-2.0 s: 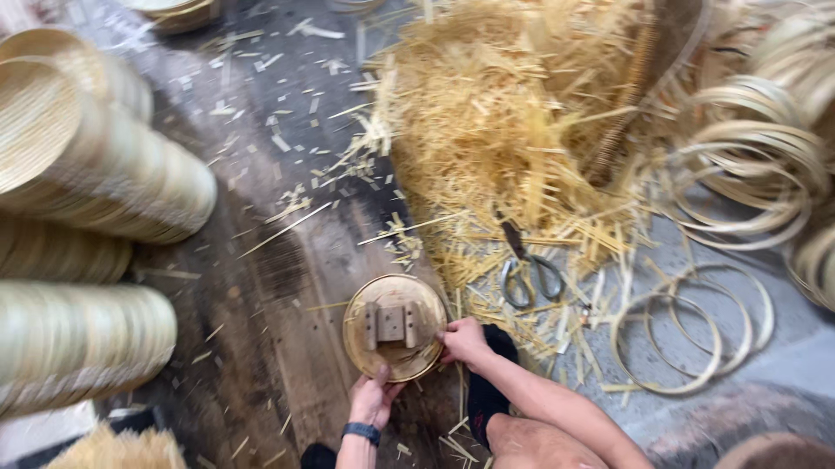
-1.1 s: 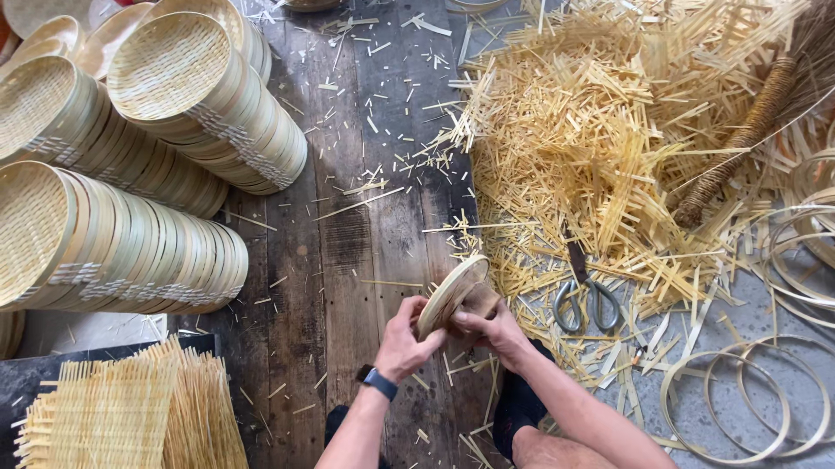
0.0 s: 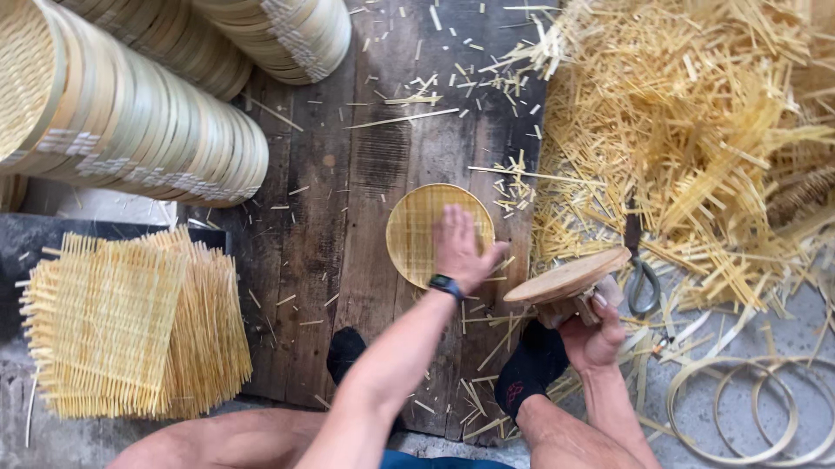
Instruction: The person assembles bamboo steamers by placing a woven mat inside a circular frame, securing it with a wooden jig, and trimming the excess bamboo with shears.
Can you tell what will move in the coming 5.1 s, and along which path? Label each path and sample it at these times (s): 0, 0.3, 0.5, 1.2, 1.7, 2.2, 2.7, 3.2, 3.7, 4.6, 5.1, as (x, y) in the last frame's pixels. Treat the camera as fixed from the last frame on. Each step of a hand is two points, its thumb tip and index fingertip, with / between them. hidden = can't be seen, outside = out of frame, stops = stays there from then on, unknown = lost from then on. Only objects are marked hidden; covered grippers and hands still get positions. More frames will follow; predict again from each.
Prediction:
round wooden jig: (568, 281) (546, 278) (526, 276) (530, 280) (527, 282) (514, 251) (528, 262) (490, 239) hidden hidden hidden
round woven bamboo tray: (437, 234) (422, 198) (425, 177) outside outside (20, 50) (20, 50) (20, 50) (20, 50) (20, 50) hidden
woven bamboo mat: (113, 326) (113, 326) (113, 326) (113, 326) (113, 326) (113, 326) (96, 333) (258, 242) (490, 253) stops
left hand: (501, 241)/(464, 207) (455, 255)/(451, 233) (408, 242)/(418, 224) outside outside (24, 214)/outside (157, 326)/(147, 307) (287, 294)/(293, 281) (448, 272)/(433, 246) (438, 244)/(427, 233) (460, 303)/(492, 264)
right hand: (599, 304)/(576, 277) (575, 300)/(555, 275) (557, 297)/(546, 269) (554, 308)/(544, 277) (548, 310)/(539, 276) (541, 277)/(531, 244) (569, 279)/(564, 254) (527, 280)/(510, 289) (534, 281)/(546, 259) stops

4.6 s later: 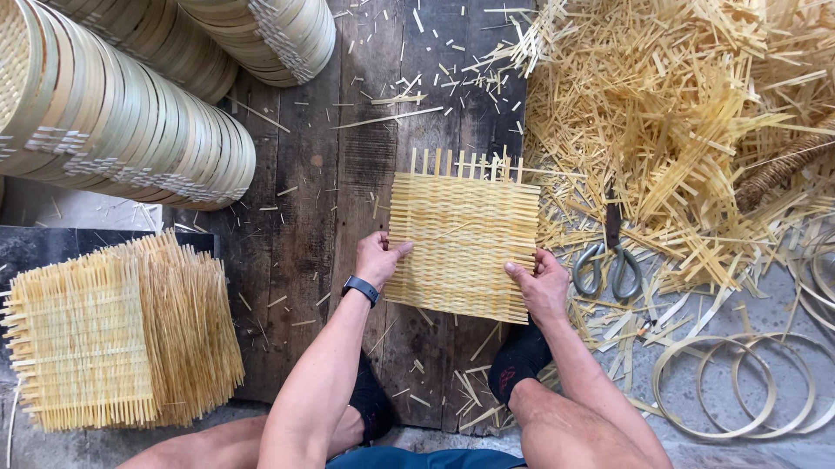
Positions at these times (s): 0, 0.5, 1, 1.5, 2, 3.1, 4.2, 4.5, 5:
woven bamboo mat: (463, 242) (461, 239) (476, 236) (477, 236) (481, 235) (494, 245) stops
bamboo ring: (715, 387) (715, 387) (715, 387) (715, 387) (750, 389) (595, 230) (524, 348) (527, 343) (505, 235)
left hand: (414, 242)/(402, 233) (438, 298)/(466, 257) (459, 303)/(485, 261) (461, 299)/(483, 254) (465, 300)/(488, 252) (527, 189)/(558, 197) (514, 232)/(500, 289) (503, 226)/(494, 286) (445, 190)/(450, 219)
right hand: (508, 265)/(519, 249) (505, 263)/(515, 249) (518, 266)/(537, 254) (687, 384)/(746, 395) (712, 391)/(717, 384) (792, 290)/(751, 278) (516, 303)/(528, 301) (520, 298)/(528, 290) (645, 217)/(609, 240)

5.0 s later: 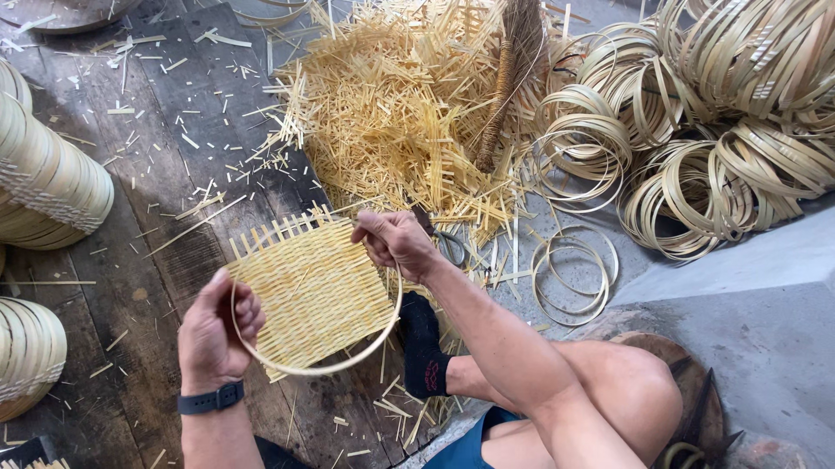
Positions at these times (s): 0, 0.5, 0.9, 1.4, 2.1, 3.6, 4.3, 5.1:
woven bamboo mat: (311, 293) (311, 293) (311, 293) (311, 293) (311, 293) (311, 293) (311, 293) (283, 288)
bamboo ring: (317, 292) (312, 298) (308, 303) (283, 295) (306, 316) (299, 314) (298, 311) (301, 306)
left hand: (214, 275)/(232, 294) (213, 279)/(229, 305) (206, 293)/(224, 316) (194, 313)/(221, 318) (258, 339)/(246, 327) (255, 344)/(240, 338) (253, 340)/(242, 341) (284, 268)/(279, 258)
right hand: (364, 216)/(359, 242) (362, 226)/(363, 256) (365, 232)/(367, 259) (343, 251)/(336, 252) (347, 288)/(349, 277) (342, 285)/(346, 281) (342, 285)/(348, 281) (297, 372)/(277, 330)

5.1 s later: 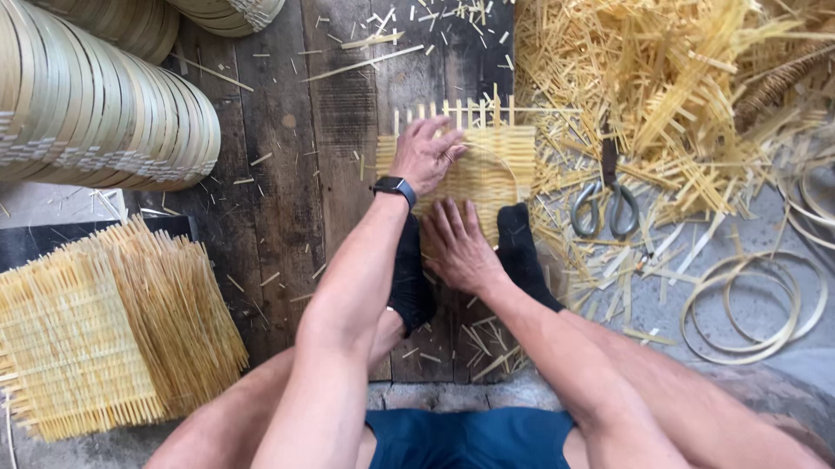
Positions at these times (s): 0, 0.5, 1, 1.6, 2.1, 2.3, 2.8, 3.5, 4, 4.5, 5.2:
woven bamboo mat: (463, 189) (458, 177) (460, 191) (477, 192) (474, 189) (474, 189) (467, 194) (462, 199) (459, 198) (459, 209) (452, 234)
bamboo ring: (463, 205) (457, 192) (456, 199) (464, 195) (463, 192) (463, 192) (458, 197) (454, 201) (451, 200) (451, 206) (442, 234)
left hand: (463, 147)/(464, 132) (461, 135)/(459, 132) (460, 131)/(453, 135) (468, 122)/(457, 133) (466, 120)/(455, 128) (468, 119)/(459, 127) (452, 127)/(443, 111) (409, 152)/(402, 164) (401, 166)/(394, 178) (416, 153)/(391, 127) (420, 281)/(432, 270)
right hand: (426, 264)/(428, 215) (461, 180)/(463, 155) (477, 139)/(475, 137) (502, 125)/(502, 156) (501, 128)/(515, 140) (502, 120)/(510, 142) (455, 120)/(466, 110) (420, 138)/(441, 147) (408, 145)/(442, 148) (433, 139)/(457, 133) (582, 249)/(598, 240)

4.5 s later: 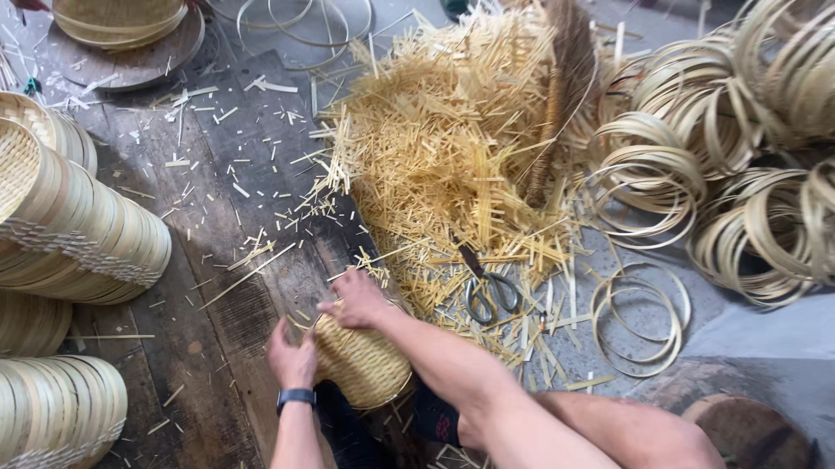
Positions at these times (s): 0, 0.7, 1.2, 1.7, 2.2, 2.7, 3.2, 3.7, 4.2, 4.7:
round wooden jig: hidden (362, 378) (341, 390) (347, 376) (351, 378) (353, 374) (358, 368) (364, 368) stops
woven bamboo mat: (361, 354) (359, 374) (340, 387) (348, 371) (355, 377) (355, 374) (360, 369) (365, 370) (367, 375) (365, 368)
bamboo ring: (361, 354) (362, 382) (342, 392) (348, 377) (352, 379) (353, 375) (359, 370) (364, 369) stops
large metal shears: (483, 280) (483, 280) (475, 311) (462, 308) (429, 326) (437, 350) (435, 340) (438, 332) (419, 331) (417, 331)
left hand: (313, 328)/(284, 318) (364, 437)/(368, 419) (375, 385)/(316, 360) (379, 399)/(375, 349) (373, 412)/(367, 356) (382, 393)/(336, 350) (388, 372)/(333, 342) (390, 384)/(353, 337) (376, 401)/(363, 339) (388, 389)/(358, 341)
right hand: (318, 311)/(337, 296) (485, 329)/(492, 316) (478, 341)/(474, 337) (436, 343)/(440, 342) (416, 365)/(427, 363) (423, 377)/(441, 370) (444, 346)/(453, 336) (443, 331)/(452, 322) (425, 337)/(436, 315) (426, 337)/(435, 316)

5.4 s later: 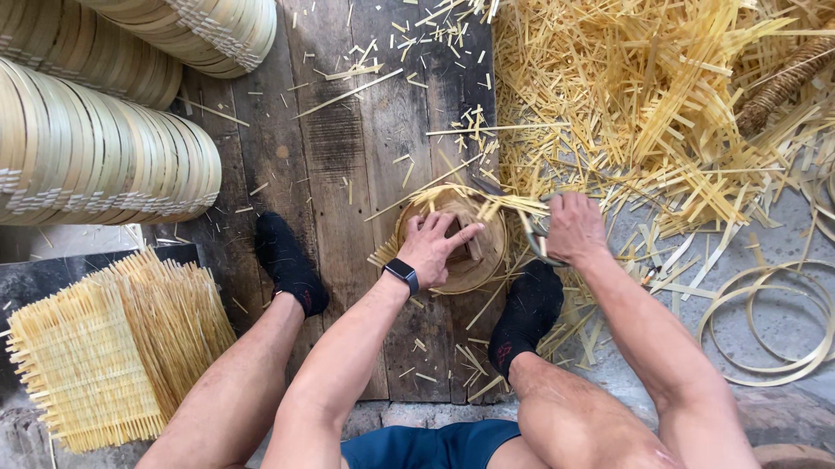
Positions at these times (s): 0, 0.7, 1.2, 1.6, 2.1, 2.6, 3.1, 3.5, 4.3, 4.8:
large metal shears: (524, 212) (515, 212) (513, 210) (512, 205) (517, 211) (525, 213) (522, 209) (606, 198) stops
left hand: (435, 267)/(482, 222) (473, 261)/(430, 199) (461, 274)/(456, 203) (473, 267)/(471, 208) (462, 260)/(475, 210) (445, 266)/(475, 238) (444, 274)/(475, 254) (453, 202)/(447, 174) (447, 190)/(443, 188) (407, 232)/(399, 226)
right hand: (545, 222)/(559, 206) (521, 226)/(550, 206) (537, 217)/(548, 209) (533, 227)/(542, 202) (536, 214)/(550, 211) (541, 214)/(562, 214) (538, 218)/(555, 216) (584, 229)/(633, 206) (498, 238)/(511, 235) (493, 249)/(504, 246)

